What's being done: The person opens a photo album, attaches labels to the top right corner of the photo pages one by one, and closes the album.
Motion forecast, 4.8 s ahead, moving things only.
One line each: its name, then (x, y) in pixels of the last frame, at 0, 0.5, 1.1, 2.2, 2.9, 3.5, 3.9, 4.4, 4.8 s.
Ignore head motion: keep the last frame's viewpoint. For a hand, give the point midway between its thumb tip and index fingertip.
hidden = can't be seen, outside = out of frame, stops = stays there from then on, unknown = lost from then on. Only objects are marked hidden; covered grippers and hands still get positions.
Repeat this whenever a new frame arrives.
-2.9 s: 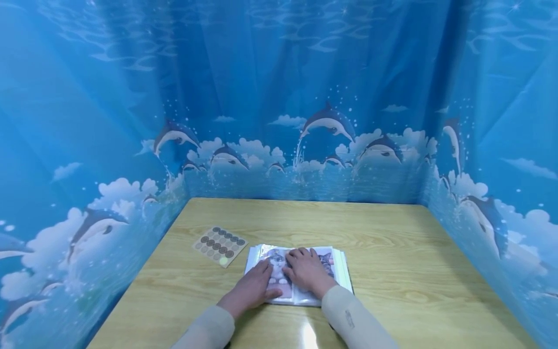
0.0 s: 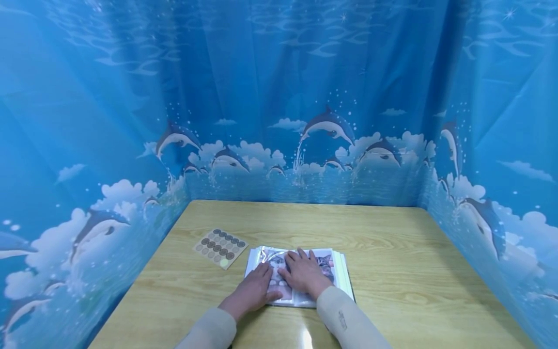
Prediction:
right hand: (281, 263) (280, 262) (280, 261) (282, 264) (284, 262) (278, 261) (281, 262) (290, 266) (304, 265)

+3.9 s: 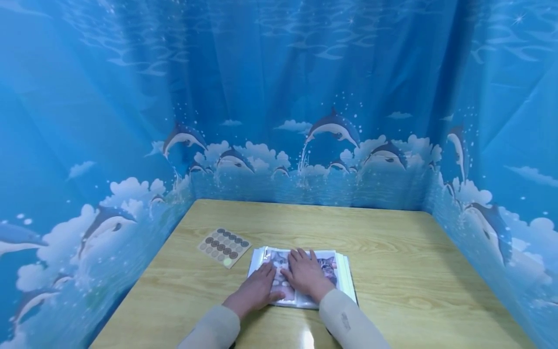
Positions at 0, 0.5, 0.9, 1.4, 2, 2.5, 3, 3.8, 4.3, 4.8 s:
left hand: (279, 283) (280, 281) (280, 279) (278, 273) (281, 272) (281, 270) (279, 268) (272, 266) unknown
right hand: (284, 263) (293, 267) (307, 266) (321, 265) (334, 265) (326, 268) (326, 272) (327, 278) stops

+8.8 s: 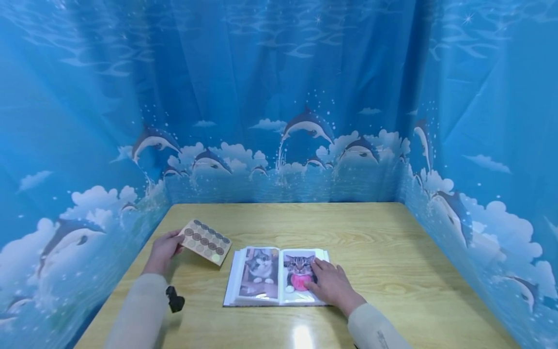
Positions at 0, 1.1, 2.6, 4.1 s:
sheet of round stickers: (205, 242) (243, 221) (304, 239) (303, 247)
left hand: (181, 235) (225, 213) (280, 250) (289, 254)
right hand: (308, 273) (309, 265) (331, 244) (311, 248)

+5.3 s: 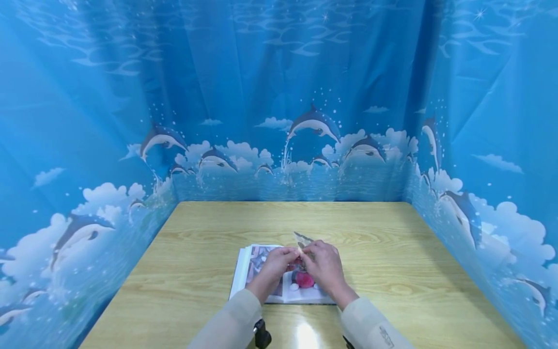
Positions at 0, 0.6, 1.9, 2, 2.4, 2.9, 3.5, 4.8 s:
sheet of round stickers: (305, 242) (307, 243) (316, 247) (318, 248) (323, 254) (317, 256) (343, 286) (365, 275)
left hand: (300, 253) (300, 255) (301, 258) (303, 259) (306, 268) (294, 267) (322, 288) (308, 274)
right hand: (300, 254) (303, 254) (325, 247) (328, 246) (334, 244) (335, 244) (333, 238) (330, 243)

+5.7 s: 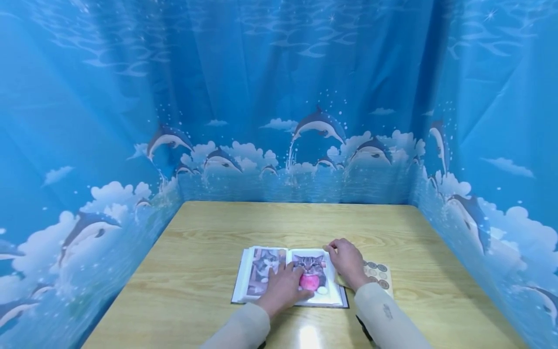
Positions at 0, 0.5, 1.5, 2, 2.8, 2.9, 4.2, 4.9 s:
right hand: (328, 248) (324, 248) (316, 256) (314, 258) (311, 261) stops

